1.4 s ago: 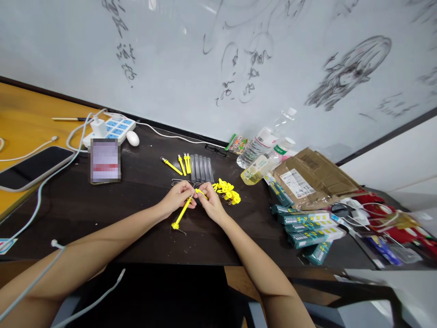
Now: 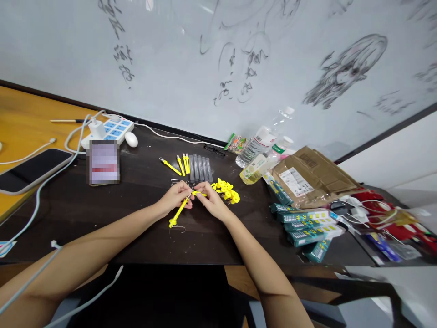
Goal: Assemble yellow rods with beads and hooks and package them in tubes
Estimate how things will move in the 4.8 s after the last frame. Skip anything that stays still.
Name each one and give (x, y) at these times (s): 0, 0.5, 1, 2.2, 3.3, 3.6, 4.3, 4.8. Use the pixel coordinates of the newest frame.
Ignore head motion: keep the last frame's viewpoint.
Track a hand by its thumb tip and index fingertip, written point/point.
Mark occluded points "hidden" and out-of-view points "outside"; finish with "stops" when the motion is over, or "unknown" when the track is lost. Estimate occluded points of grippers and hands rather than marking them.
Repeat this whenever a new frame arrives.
short yellow rod: (198, 193) (199, 194) (204, 187) (194, 178) (196, 180) (203, 187) stops
right hand: (197, 195)/(196, 190) (197, 195)/(196, 196) (202, 190)/(201, 189) (207, 184)/(205, 178) (214, 161)/(214, 164) (214, 172)/(212, 170) (209, 179)/(208, 173) (209, 180)/(208, 173)

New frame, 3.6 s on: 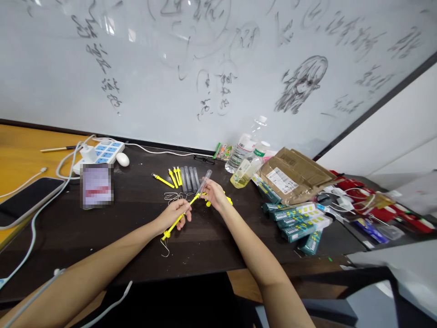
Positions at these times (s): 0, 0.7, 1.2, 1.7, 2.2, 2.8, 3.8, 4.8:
yellow rod with spring and hook: (175, 222) (175, 220) (175, 218) (177, 216) (179, 213) (180, 231) hidden (178, 221)
left hand: (193, 204)/(189, 210) (189, 200)/(186, 206) (185, 201)/(185, 201) (189, 204)/(190, 193) (185, 203)/(188, 194) (185, 204)/(188, 200) (186, 202)/(184, 211) (191, 207)/(191, 191)
right hand: (205, 181)/(203, 180) (201, 189)/(199, 183) (201, 190)/(199, 183) (204, 186)/(201, 181) (201, 189)/(198, 184) (197, 191)/(197, 187) (202, 186)/(199, 185) (198, 189)/(196, 190)

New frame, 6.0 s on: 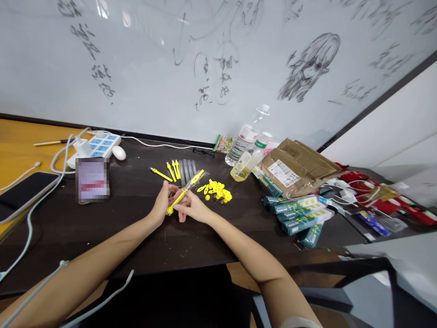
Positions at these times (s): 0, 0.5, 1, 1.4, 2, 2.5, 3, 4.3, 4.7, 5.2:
yellow rod with spring and hook: (176, 201) (178, 200) (163, 226) (183, 194) (194, 186) (190, 190) (190, 189) (188, 191) (189, 191) (183, 185)
short yellow rod: (197, 177) (200, 178) (182, 195) (207, 175) (214, 165) (205, 161) (213, 168) (213, 169) (221, 177) (210, 179)
clear plastic tube: (192, 183) (205, 172) (188, 186) (214, 168) (206, 173) (196, 178) (200, 180) (200, 180) (205, 184) (195, 182)
left hand: (167, 180)/(178, 190) (182, 188)/(182, 196) (168, 181)/(175, 188) (181, 190)/(182, 196) (186, 197)/(185, 208) (189, 202)/(185, 209) (184, 202)/(186, 203) (186, 198)/(181, 205) (184, 197)/(182, 203) (176, 185)/(175, 193)
right hand: (174, 207)/(176, 199) (189, 190)/(192, 184) (174, 208)/(175, 199) (196, 182)/(200, 180) (195, 185)/(197, 182) (188, 194)/(189, 190) (187, 193)/(189, 189) (185, 196)/(188, 190) (189, 192)/(189, 189) (192, 188)/(191, 187)

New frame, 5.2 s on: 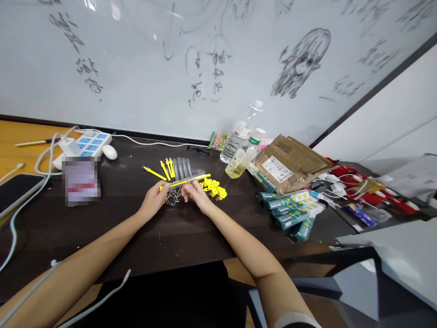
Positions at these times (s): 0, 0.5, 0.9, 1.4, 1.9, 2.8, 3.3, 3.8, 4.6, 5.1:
yellow rod with spring and hook: (177, 184) (164, 177) (166, 180) (166, 182) (168, 184) (169, 184) (166, 182) (166, 183) (170, 184) (170, 186)
short yellow rod: (203, 177) (188, 166) (192, 173) (193, 178) (195, 179) (195, 180) (193, 176) (193, 177) (195, 178) (195, 181)
clear plastic tube: (188, 180) (175, 172) (177, 177) (178, 180) (180, 182) (180, 182) (177, 180) (178, 181) (181, 181) (182, 183)
left hand: (169, 185)/(169, 192) (154, 178)/(156, 186) (155, 180)/(155, 188) (157, 181)/(156, 189) (158, 183)/(158, 190) (160, 183)/(160, 191) (156, 181)/(157, 189) (157, 181)/(157, 190) (160, 182)/(160, 191) (163, 182)/(162, 194)
right hand: (185, 187)/(184, 186) (212, 194)/(209, 190) (213, 193)/(209, 193) (209, 191)/(208, 191) (202, 180)/(205, 177) (200, 181)/(201, 179) (213, 180)/(214, 180) (217, 194)/(215, 190) (207, 181)/(214, 175) (206, 182)/(211, 176)

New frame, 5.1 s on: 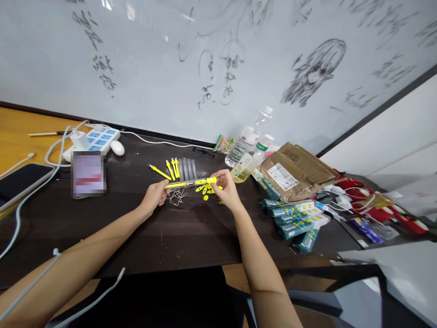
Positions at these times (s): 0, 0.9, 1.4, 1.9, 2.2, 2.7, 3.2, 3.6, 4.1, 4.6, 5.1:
yellow tube cap: (212, 180) (210, 178) (207, 179) (206, 179) (207, 180) (205, 182) (205, 179) (205, 179) stops
right hand: (211, 183)/(217, 178) (210, 180)/(215, 175) (208, 181)/(211, 176) (212, 179)/(211, 175) (212, 178)/(211, 175) (210, 180)/(209, 176) (210, 180)/(212, 178) (209, 179)/(212, 179) (211, 179)/(213, 175) (214, 188)/(212, 187) (207, 193)/(207, 192)

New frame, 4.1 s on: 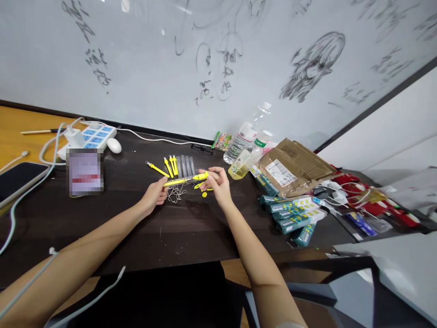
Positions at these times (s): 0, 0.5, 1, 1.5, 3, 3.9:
round yellow nut: (204, 194) (204, 194) (204, 189) (211, 177) stops
right hand: (209, 176)/(211, 173) (213, 186)/(210, 185) (206, 191)/(206, 189) (210, 180)/(211, 177) stops

